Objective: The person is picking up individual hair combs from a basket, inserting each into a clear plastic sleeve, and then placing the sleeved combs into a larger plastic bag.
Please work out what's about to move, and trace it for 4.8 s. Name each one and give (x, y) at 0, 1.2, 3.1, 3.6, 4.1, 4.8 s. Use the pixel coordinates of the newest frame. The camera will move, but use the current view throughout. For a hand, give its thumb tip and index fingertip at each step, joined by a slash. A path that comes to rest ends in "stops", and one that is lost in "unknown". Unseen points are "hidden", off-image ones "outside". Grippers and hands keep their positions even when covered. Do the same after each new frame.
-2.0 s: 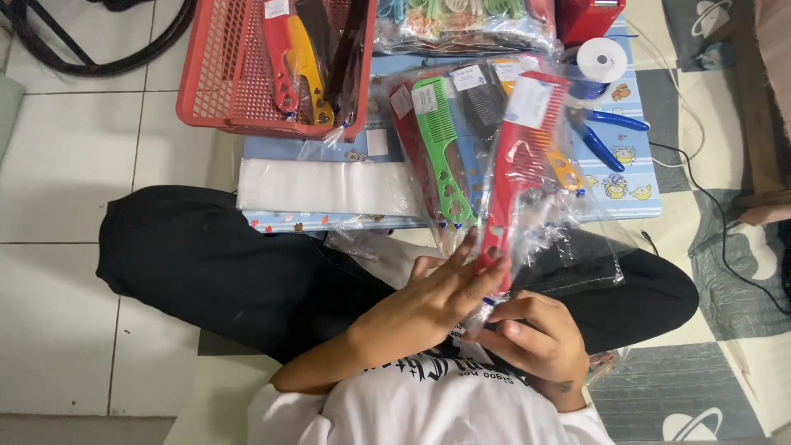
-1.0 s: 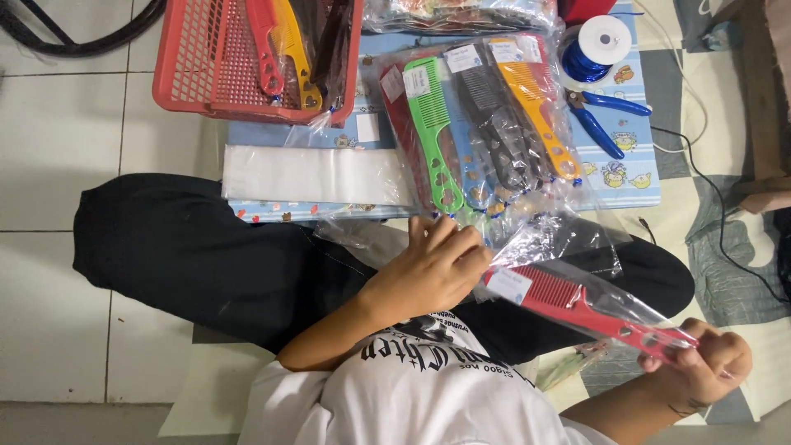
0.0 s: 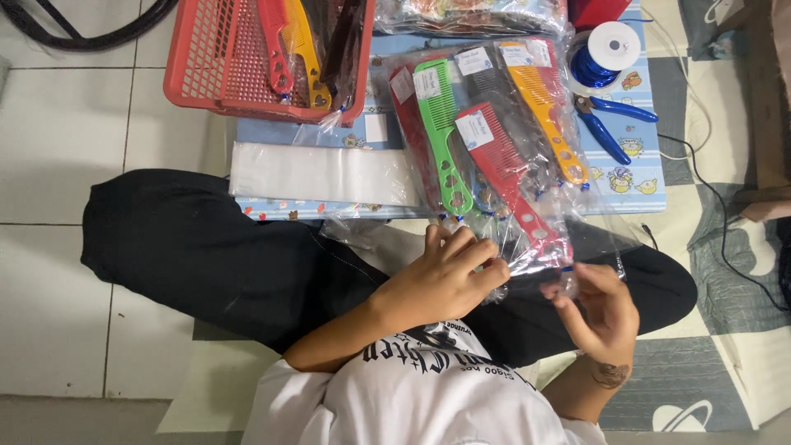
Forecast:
red comb in clear sleeve: (509, 183) (483, 122) (470, 116) stops
red comb in clear sleeve: (273, 33) (273, 33) hidden (509, 143) (609, 218) (623, 303)
large clear plastic bag of combs: (494, 155) (483, 156) (469, 167) (469, 167) (469, 167) (499, 154)
right hand: (557, 300)/(576, 264) (521, 209)/(519, 205) (594, 290)/(602, 286) (581, 319)/(672, 292) (661, 384)/(701, 341) (749, 336)/(740, 336)

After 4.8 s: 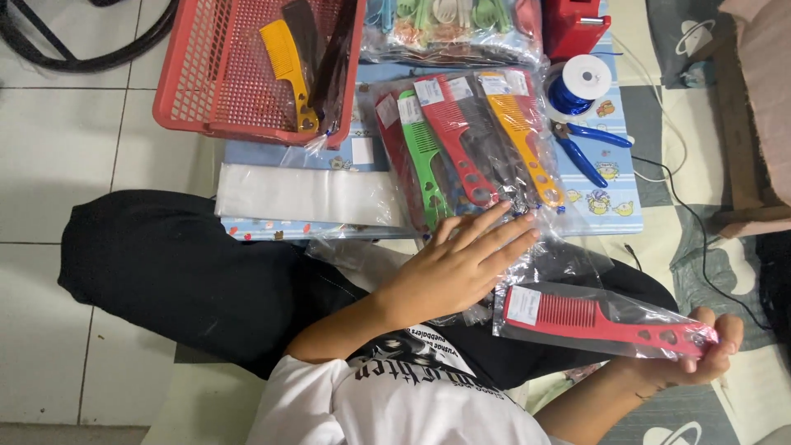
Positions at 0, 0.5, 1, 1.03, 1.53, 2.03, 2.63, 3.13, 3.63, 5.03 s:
red comb in clear sleeve: (603, 321) (586, 287) (571, 273) (570, 273) (596, 289) (533, 248) (502, 153) (494, 144) stops
yellow comb in clear sleeve: (290, 74) (290, 74) (290, 74) (290, 74) (290, 74) (290, 74) (290, 74) (290, 74) (290, 74) (677, 312)
left hand: (499, 270)/(537, 236) (524, 280)/(556, 250) (528, 282)/(560, 248) (529, 282)/(561, 247) (528, 283)/(558, 249) (529, 282)/(562, 251) (523, 284)/(560, 251) (514, 281)/(541, 219) (284, 39)/outside (544, 309)/(568, 262)
right hand: (724, 353)/(717, 354) (662, 326)/(669, 338) (627, 323)/(626, 338) (625, 323)/(623, 337) (662, 370)/(667, 373) (560, 336)/(576, 350) (512, 285)/(524, 247) (512, 274)/(527, 229) (635, 293)/(649, 276) (716, 389)/(727, 398)

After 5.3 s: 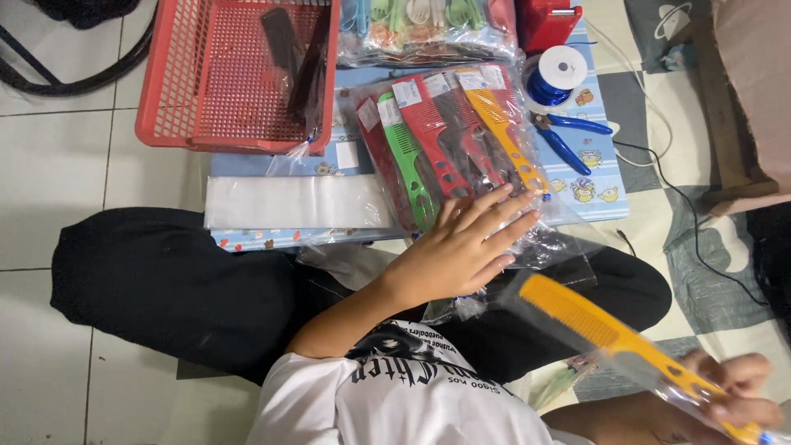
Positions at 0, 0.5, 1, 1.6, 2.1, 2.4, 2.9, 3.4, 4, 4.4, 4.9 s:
yellow comb in clear sleeve: (624, 346) (559, 260) (531, 207) (505, 133) (494, 117) stops
black comb with round holes: (304, 79) (304, 79) (304, 79) (304, 79) (304, 79) (300, 79) (293, 79) (300, 106) (518, 295) (492, 294) (404, 293)
left hand: (513, 257)/(537, 215) (518, 258)/(541, 219) (521, 260)/(544, 219) (521, 262)/(544, 221) (521, 275)/(542, 217) (355, 49)/(343, 14) (301, 102)/(294, 61) (330, 124)/(344, 108) (450, 327)/(461, 324) (437, 311)/(466, 283) (310, 325)/(341, 322)
right hand: (738, 437)/(719, 410) (584, 363)/(584, 338) (570, 311)/(569, 271) (544, 213)/(558, 193) (544, 206)/(543, 203) (589, 270)/(604, 262) (595, 282)/(600, 276) (583, 286)/(593, 276) (577, 287)/(629, 259) (523, 286)/(534, 261) (488, 303)/(495, 259)

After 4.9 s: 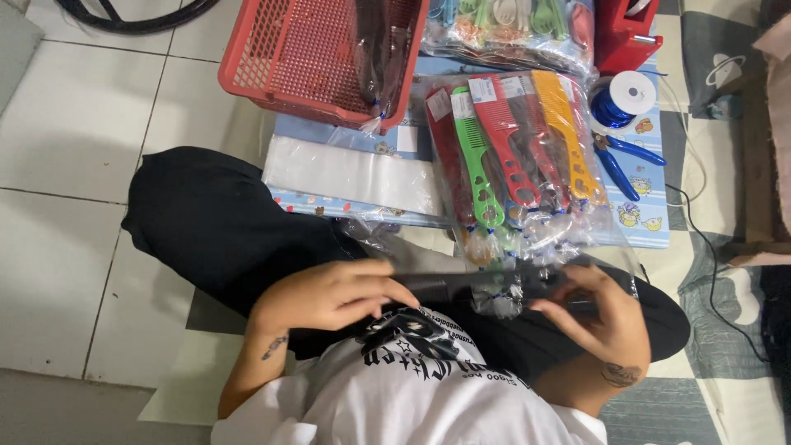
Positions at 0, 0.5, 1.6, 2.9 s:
black comb with round holes: (476, 286) (134, 123) (105, 126) (404, 17)
left hand: (383, 299)/(415, 302) (188, 233)/(196, 216) (166, 253)/(198, 247) (417, 98)/(422, 60)
right hand: (541, 311)/(559, 270) (433, 221)/(426, 206) (215, 111)/(221, 109) (435, 101)/(443, 68)

